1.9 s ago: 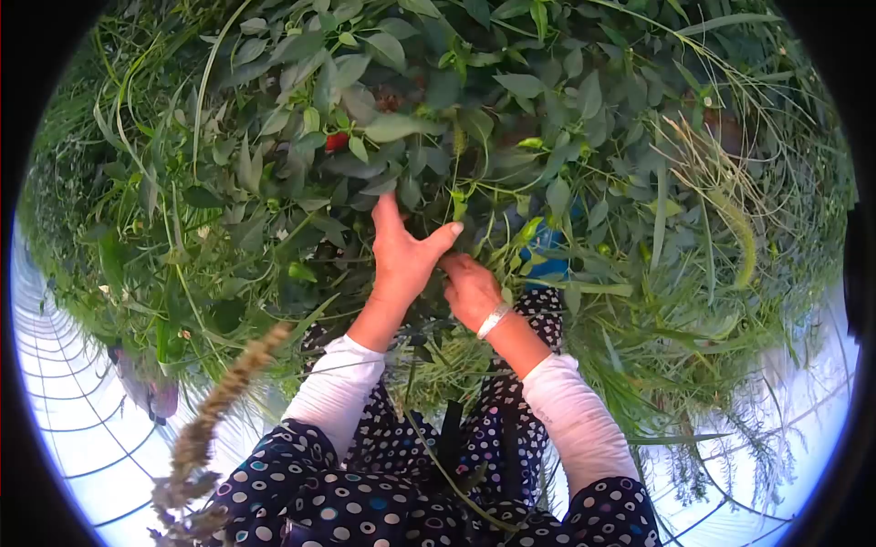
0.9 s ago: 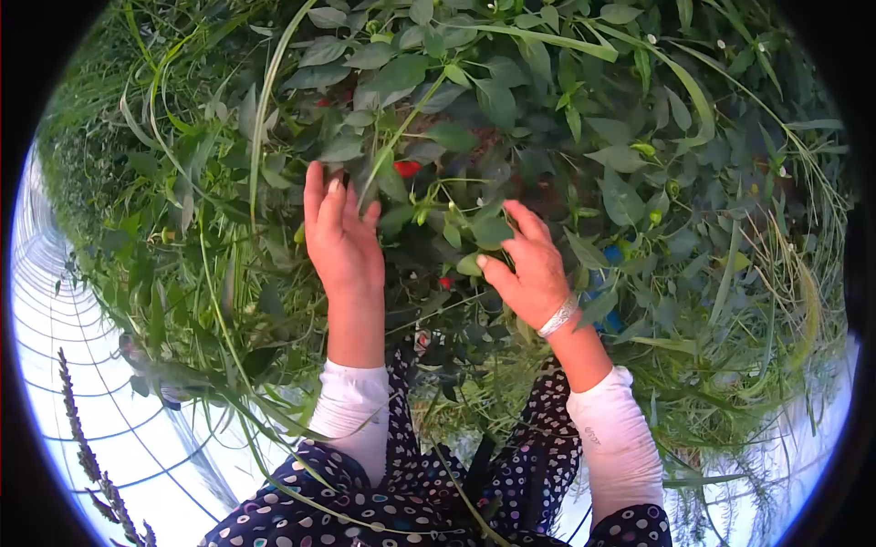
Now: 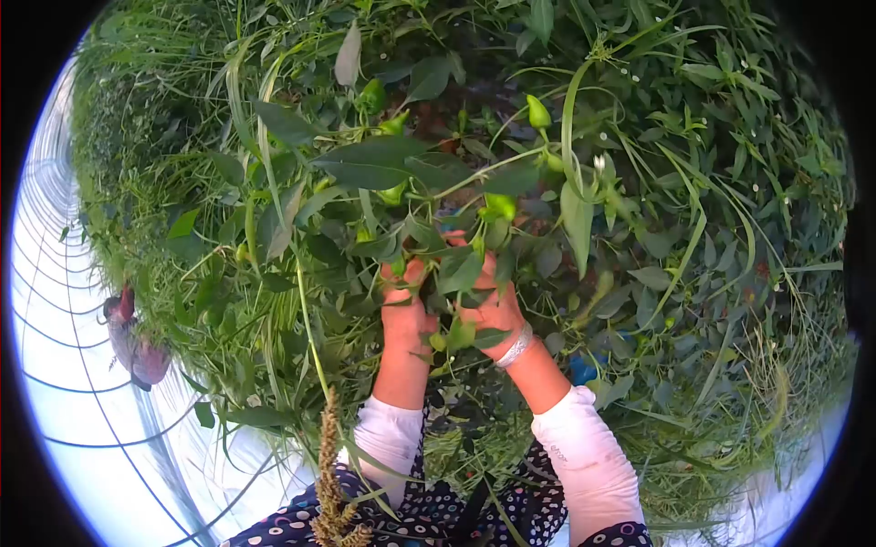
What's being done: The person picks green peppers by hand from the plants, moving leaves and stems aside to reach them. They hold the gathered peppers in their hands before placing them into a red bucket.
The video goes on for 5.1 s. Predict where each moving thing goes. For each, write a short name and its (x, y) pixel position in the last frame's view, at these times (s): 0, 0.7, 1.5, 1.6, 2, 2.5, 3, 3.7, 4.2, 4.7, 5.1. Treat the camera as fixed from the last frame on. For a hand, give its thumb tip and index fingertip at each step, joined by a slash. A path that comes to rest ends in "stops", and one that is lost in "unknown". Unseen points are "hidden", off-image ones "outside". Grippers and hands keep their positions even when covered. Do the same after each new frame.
left hand: (419, 255)/(408, 233) (424, 265)/(447, 255) (522, 311)/(524, 286) (520, 306)/(521, 282) (524, 319)/(516, 304) (528, 331)/(520, 316) (524, 331)/(520, 315) (526, 329)/(521, 319) (548, 347)/(557, 333) (544, 346)/(546, 337) (533, 356)/(533, 333)
right hand: (455, 295)/(440, 255) (558, 264)/(544, 238) (553, 327)/(568, 281) (565, 328)/(583, 278) (589, 390)/(591, 371) (614, 392)/(609, 380) (692, 342)/(676, 318) (646, 349)/(641, 326) (653, 396)/(642, 382) (776, 347)/(745, 270) (404, 271)/(409, 258)

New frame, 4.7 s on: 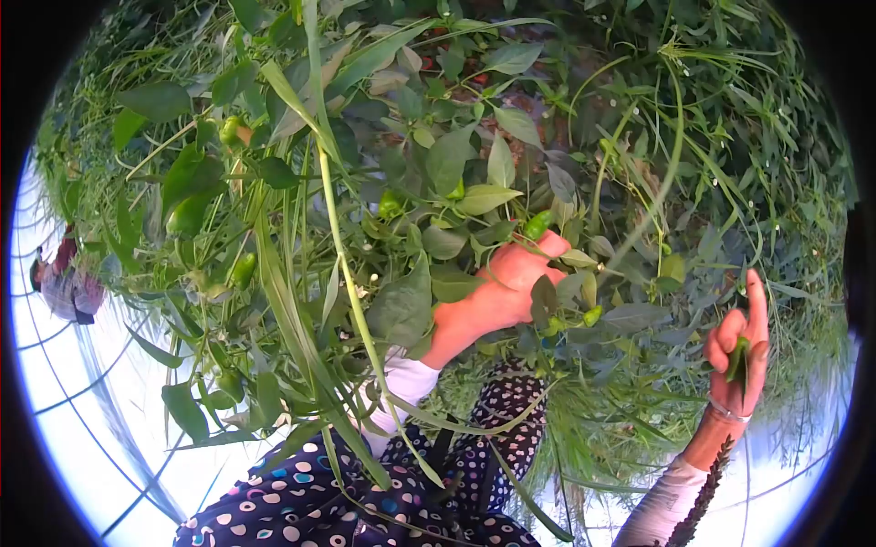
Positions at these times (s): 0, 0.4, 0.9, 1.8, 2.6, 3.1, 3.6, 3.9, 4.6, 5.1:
handful of green peppers: (736, 361) hidden hidden (650, 289) (493, 281) (562, 380) (603, 445) (609, 430) (619, 399) (627, 373)
left hand: (548, 294)/(551, 286) (535, 303)/(538, 279) (544, 296)/(555, 271) (407, 150)/(427, 135) (563, 255)/(575, 214) (560, 289)/(565, 254) (558, 279)/(558, 244) (560, 279)/(562, 245) (564, 287)/(567, 254) (551, 283)/(560, 254)
right hand: (772, 343)/(745, 272) (435, 189)/(441, 175) (394, 258)/(389, 240) (650, 275)/(644, 254) (484, 284)/(504, 253) outside (587, 448)/(586, 445) (511, 468)/(511, 468) (629, 307)/(629, 290) (652, 361)/(638, 355)

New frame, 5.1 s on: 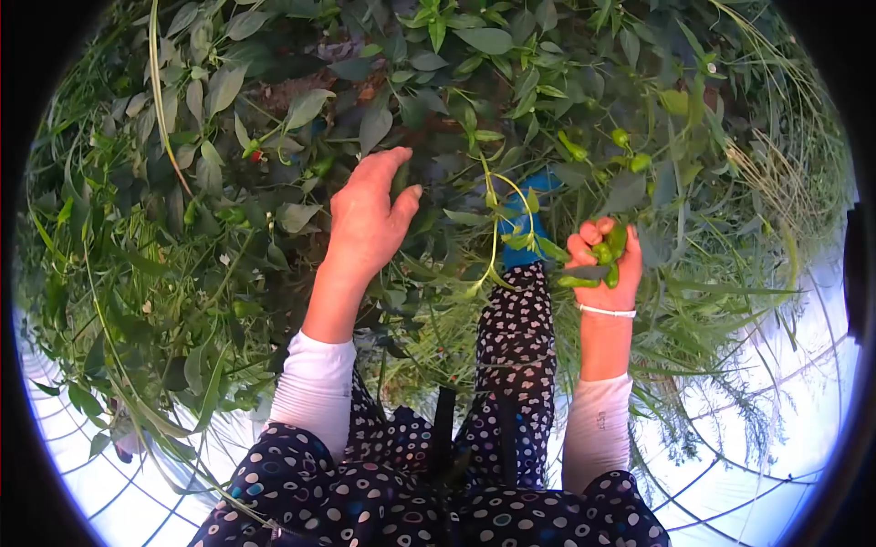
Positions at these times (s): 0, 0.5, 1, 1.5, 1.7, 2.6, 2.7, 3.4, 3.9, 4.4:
handful of green peppers: (602, 257) (459, 152) (383, 122) (335, 211) (425, 206) hidden hidden hidden hidden hidden
handful of green peppers: hidden hidden hidden hidden hidden hidden hidden hidden (437, 106) (424, 123)
left hand: (412, 191)/(402, 152) (403, 189)/(389, 152) (301, 151)/(269, 109) (282, 139)/(292, 95) (302, 145)/(309, 104) (293, 162)/(312, 151) (302, 158)/(322, 146) (427, 226)/(406, 217) (428, 222)/(418, 214) (398, 190)/(417, 217)
right hand: (634, 227)/(607, 227) (472, 105)/(448, 115) (376, 88)/(364, 75) (329, 217)/(313, 168) (436, 163)/(391, 145) outside (360, 77)/(373, 75) (483, 202)/(485, 201) (417, 136)/(395, 90) (407, 130)/(405, 101)

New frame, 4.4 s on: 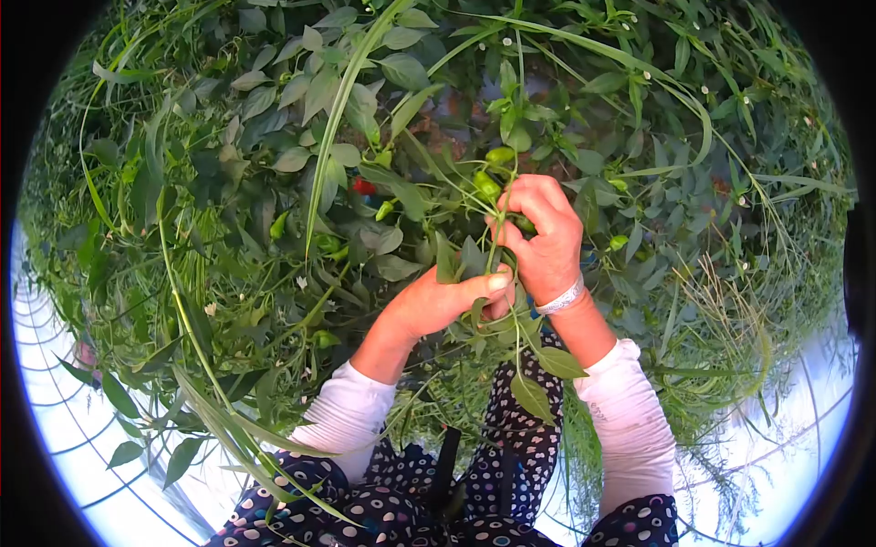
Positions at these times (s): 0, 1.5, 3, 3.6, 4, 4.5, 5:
handful of green peppers: (521, 223) (639, 252) (538, 372) (553, 351) (559, 340) (555, 348) (548, 305)
left hand: (509, 284)/(506, 301) (426, 194)/(442, 210) (562, 346)/(571, 355) (569, 366)/(573, 362) (575, 359)/(585, 345) (570, 367)/(581, 353) (564, 304)/(572, 256)
right hand: (504, 223)/(512, 202) (629, 269)/(643, 246) (543, 408)/(556, 383) (627, 310)/(621, 300) (569, 375)/(557, 376) (606, 277)/(614, 269) (604, 325)/(617, 317)

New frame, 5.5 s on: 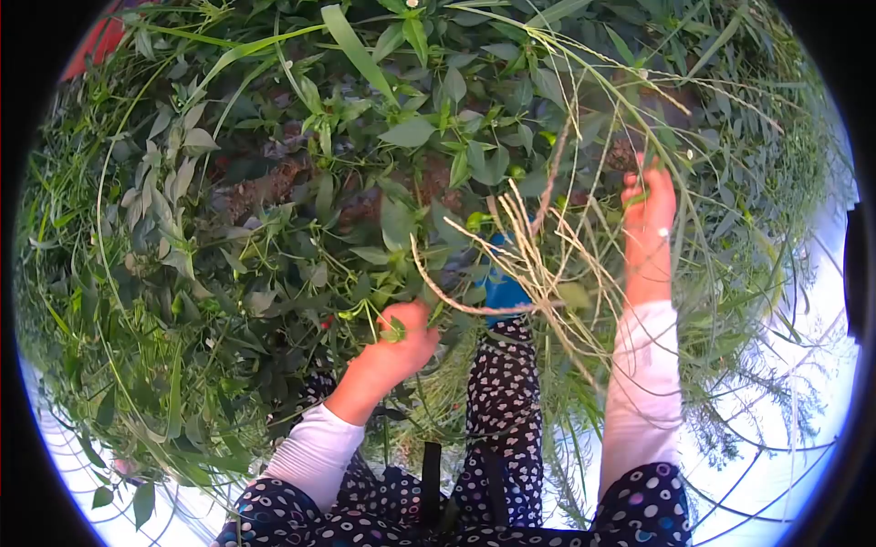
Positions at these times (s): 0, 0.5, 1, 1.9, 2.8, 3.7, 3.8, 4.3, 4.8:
left hand: (408, 322)/(412, 313) (429, 290)/(427, 250) (448, 316)/(465, 267) (443, 330)/(457, 305) (435, 335)/(448, 319) (443, 333)/(455, 311) (428, 328)/(440, 305) outside/(546, 494) outside/(718, 527)
right hand: (649, 164)/(649, 156) (415, 237)/(417, 214) (462, 207)/(461, 191) (546, 226)/(550, 223) (586, 266)/(585, 260) (495, 239)/(495, 216) (514, 259)/(517, 247) outside outside/(740, 541)

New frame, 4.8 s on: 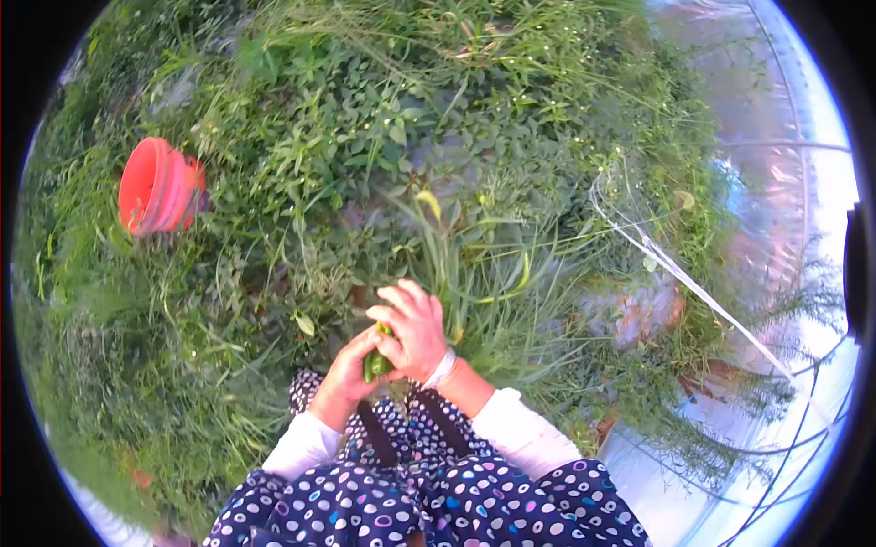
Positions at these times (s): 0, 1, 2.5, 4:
handful of green peppers: (378, 356) (277, 441) (174, 390) hidden
left hand: (372, 334)/(392, 325) (256, 440)/(264, 414) (155, 393)/(160, 365) (161, 210)/(169, 205)
right hand: (374, 342)/(377, 311) (441, 363)/(440, 323) (633, 284)/(628, 288) (425, 347)/(424, 336)

